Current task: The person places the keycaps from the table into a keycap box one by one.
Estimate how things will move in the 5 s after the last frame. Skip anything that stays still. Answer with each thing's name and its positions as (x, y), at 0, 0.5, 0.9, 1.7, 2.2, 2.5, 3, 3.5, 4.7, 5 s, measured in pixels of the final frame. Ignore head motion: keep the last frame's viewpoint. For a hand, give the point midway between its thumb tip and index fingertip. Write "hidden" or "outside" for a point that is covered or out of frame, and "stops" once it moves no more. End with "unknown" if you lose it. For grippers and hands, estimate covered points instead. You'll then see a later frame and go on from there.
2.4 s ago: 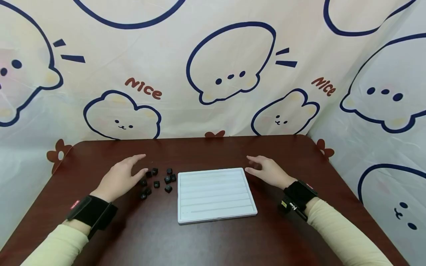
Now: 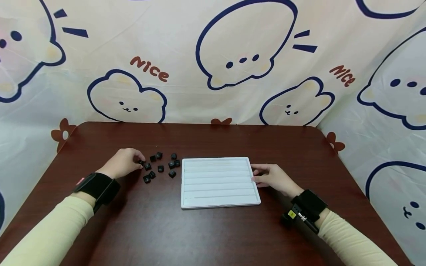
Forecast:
black keycap: (140, 163) (142, 162) (140, 159) (167, 158) (180, 157) (186, 157) (195, 157) (212, 157) (239, 158) (242, 159)
left hand: (150, 165) (151, 164) (150, 161) (176, 160) (190, 159) (196, 160) (206, 160) (222, 160) (248, 160) (251, 162)

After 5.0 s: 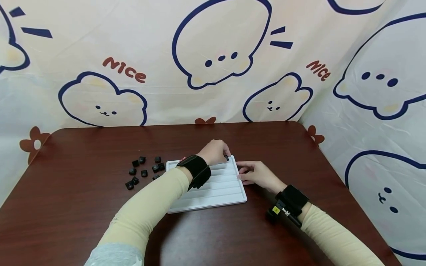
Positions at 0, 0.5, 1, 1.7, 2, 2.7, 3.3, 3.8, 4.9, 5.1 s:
left hand: (235, 160) (237, 161) (237, 160) (237, 160) (237, 160) (241, 156) (224, 154) (195, 158) (164, 176) (165, 177)

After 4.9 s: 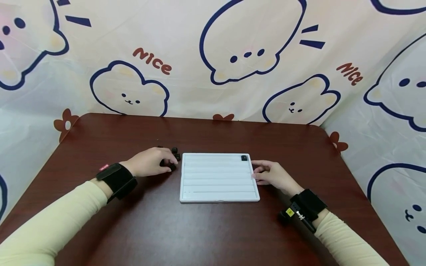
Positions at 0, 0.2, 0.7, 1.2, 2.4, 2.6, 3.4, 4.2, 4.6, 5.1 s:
black keycap: (172, 167) (172, 167) (173, 167) (173, 167) (173, 161) (173, 159) (189, 156) (205, 154) (210, 154) (216, 154)
left hand: (181, 168) (181, 169) (182, 169) (183, 170) (182, 164) (184, 163) (198, 160) (215, 156) (220, 157) (225, 157)

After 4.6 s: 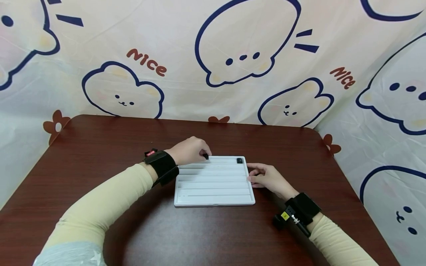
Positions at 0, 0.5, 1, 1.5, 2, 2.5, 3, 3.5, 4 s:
black keycap: (206, 156) (212, 157) (219, 158) (227, 156) (232, 157) (235, 159) stops
left hand: (215, 159) (221, 159) (227, 161) (235, 158) (240, 159) (242, 160) stops

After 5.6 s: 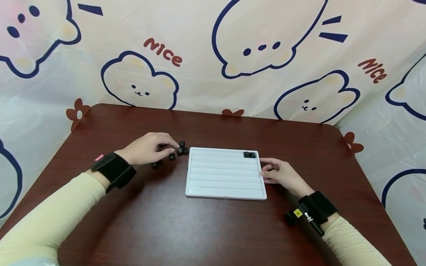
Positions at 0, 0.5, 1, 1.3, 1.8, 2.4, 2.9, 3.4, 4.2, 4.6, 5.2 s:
black keycap: (154, 165) (154, 165) (154, 165) (154, 165) (153, 164) (154, 164) (154, 164) (154, 163) (166, 157) (175, 156) (186, 156)
left hand: (183, 150) (165, 159) (159, 165) (161, 166) (162, 165) (162, 166) (161, 165) (162, 163) (174, 159) (183, 158) (195, 159)

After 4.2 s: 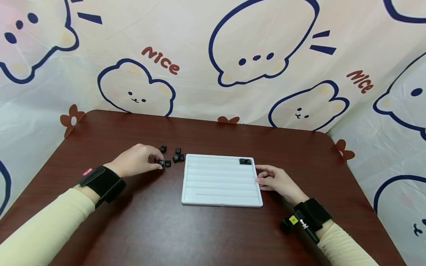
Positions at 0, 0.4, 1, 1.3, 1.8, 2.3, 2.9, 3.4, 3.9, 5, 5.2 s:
black keycap: (162, 163) (171, 162) (182, 162) (189, 159) (202, 157) (211, 157) (219, 158) (226, 157) (231, 156) (237, 160) (238, 160)
left hand: (170, 165) (179, 164) (191, 165) (197, 162) (210, 160) (220, 159) (227, 161) (235, 160) (239, 159) (244, 161) (244, 162)

